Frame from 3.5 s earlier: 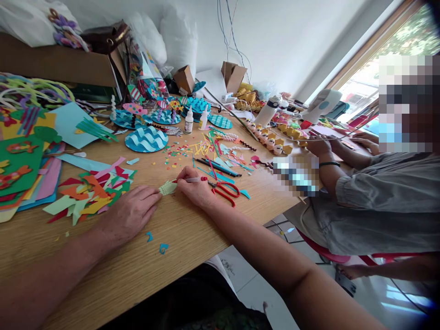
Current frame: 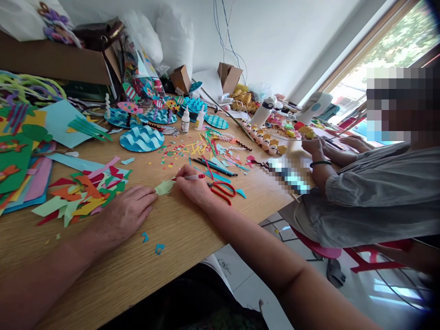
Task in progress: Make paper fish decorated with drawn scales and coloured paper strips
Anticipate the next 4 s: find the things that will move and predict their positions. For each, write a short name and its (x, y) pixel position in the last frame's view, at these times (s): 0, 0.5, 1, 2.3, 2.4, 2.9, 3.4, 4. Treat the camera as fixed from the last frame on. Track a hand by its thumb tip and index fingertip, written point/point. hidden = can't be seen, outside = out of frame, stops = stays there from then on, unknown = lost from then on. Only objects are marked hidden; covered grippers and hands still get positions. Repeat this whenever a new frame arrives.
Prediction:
red pen with clear barrel: (189, 177) (189, 182) (182, 187) stops
right hand: (179, 179)/(177, 180) (176, 182)/(174, 183) (168, 187)/(168, 188) (168, 188)/(168, 188) (167, 188)/(168, 189) (168, 189)/(170, 190) stops

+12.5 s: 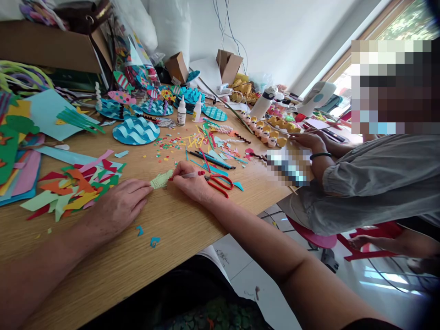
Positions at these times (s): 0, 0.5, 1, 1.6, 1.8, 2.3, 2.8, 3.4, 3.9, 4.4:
red pen with clear barrel: (188, 175) (188, 175) (187, 175) (188, 174) (188, 174) (188, 174) (190, 174) (182, 182) stops
right hand: (175, 179)/(175, 179) (176, 178)/(175, 178) (175, 177)/(175, 178) (177, 176)/(177, 176) (176, 177)/(177, 177) (175, 176)/(175, 176) (176, 175)/(176, 175) (169, 185)/(167, 185) (169, 185)/(168, 184) (170, 182)/(168, 181)

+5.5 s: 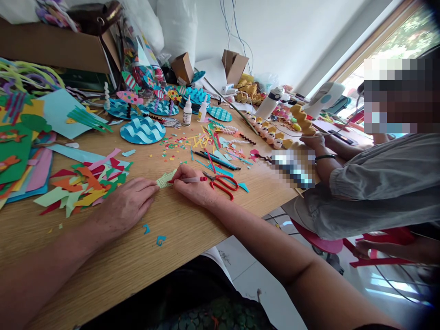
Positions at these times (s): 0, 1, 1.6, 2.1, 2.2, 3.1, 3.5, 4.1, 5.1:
red pen with clear barrel: (189, 180) (188, 180) (187, 180) (189, 171) (187, 170) (185, 176) stops

